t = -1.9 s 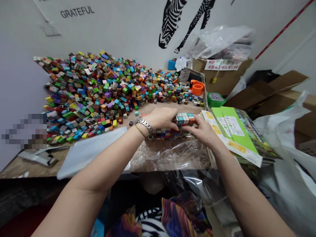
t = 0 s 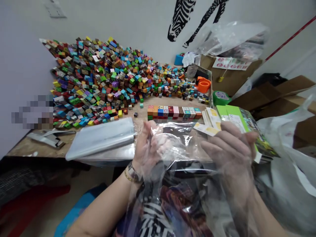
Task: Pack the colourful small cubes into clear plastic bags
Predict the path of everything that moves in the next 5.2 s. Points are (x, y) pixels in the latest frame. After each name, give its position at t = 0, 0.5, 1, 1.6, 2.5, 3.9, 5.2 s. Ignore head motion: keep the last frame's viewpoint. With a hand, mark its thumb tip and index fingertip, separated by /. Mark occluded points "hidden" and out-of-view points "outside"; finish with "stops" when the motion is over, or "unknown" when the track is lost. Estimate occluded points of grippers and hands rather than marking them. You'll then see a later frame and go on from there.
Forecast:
clear plastic bag: (188, 178) (182, 176) (174, 167) (180, 170) (185, 167) (197, 164) (198, 162)
left hand: (147, 115)/(151, 135) (148, 124)/(145, 132) (144, 111)/(143, 117) (149, 124)/(151, 126) (152, 113)/(147, 122) (158, 105)/(153, 112) (153, 105)/(152, 113)
right hand: (243, 125)/(228, 140) (226, 117)/(223, 130) (223, 113)/(220, 122) unknown

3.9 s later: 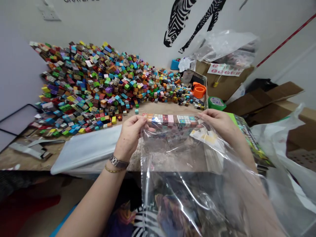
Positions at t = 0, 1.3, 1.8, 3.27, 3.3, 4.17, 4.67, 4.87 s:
clear plastic bag: (193, 178) (194, 175) (190, 174) (184, 163) (184, 163) (189, 110) (182, 87) (182, 83)
left hand: (151, 116)/(146, 123) (146, 115)/(146, 124) (144, 114)/(144, 122) (143, 112)/(140, 118) (143, 112)/(140, 118) unknown
right hand: (194, 113)/(200, 120) (192, 116)/(198, 121) (191, 116)/(196, 121) (189, 116)/(196, 120) (190, 116)/(196, 120) (189, 115)/(192, 118) unknown

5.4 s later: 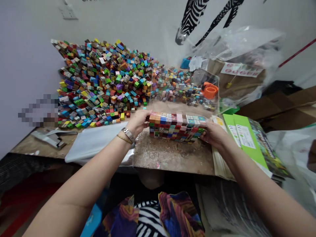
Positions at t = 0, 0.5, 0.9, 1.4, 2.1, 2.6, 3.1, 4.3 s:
right hand: (196, 123)/(199, 123) (199, 124)/(200, 123) (204, 125)/(205, 123) (203, 124)/(207, 129) (206, 129)/(213, 120) (199, 127)/(206, 116) (196, 126)/(203, 118) (195, 126)/(201, 118)

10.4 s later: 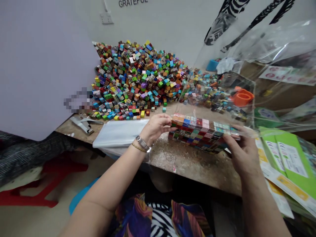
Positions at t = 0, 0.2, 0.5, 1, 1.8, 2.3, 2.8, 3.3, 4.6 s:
clear plastic bag: (230, 79) (231, 77) (229, 77) (229, 79) (225, 76) (222, 77) (219, 76) (218, 78) (219, 84)
block of stacked colourful cubes: (201, 134) (201, 134) (202, 134) (203, 133) (205, 128) (205, 126) stops
left hand: (172, 120)/(169, 121) (173, 121)/(170, 121) (174, 120)/(170, 120) (174, 120)/(170, 120) (176, 118)/(172, 120) stops
right hand: (222, 135)/(229, 126) (223, 136)/(230, 127) (231, 139)/(230, 125) (254, 119)/(240, 121) (198, 115)/(197, 118) (190, 115)/(187, 118) (186, 114)/(184, 119) (183, 112)/(178, 115) (182, 112)/(186, 118)

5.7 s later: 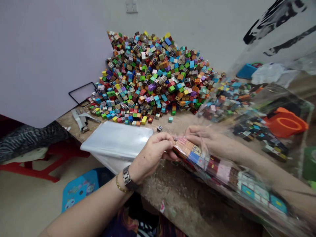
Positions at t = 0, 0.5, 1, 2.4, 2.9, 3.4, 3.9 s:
clear plastic bag: (259, 115) (256, 116) (257, 117) (298, 116) (298, 109) (296, 107) (299, 106)
block of stacked colourful cubes: (222, 176) (222, 179) (222, 182) (220, 185) (219, 181) (216, 177) (216, 175)
left hand: (178, 144)/(173, 146) (180, 141)/(175, 144) (180, 139)/(178, 143) (184, 140)/(180, 142) (184, 138)/(180, 141) stops

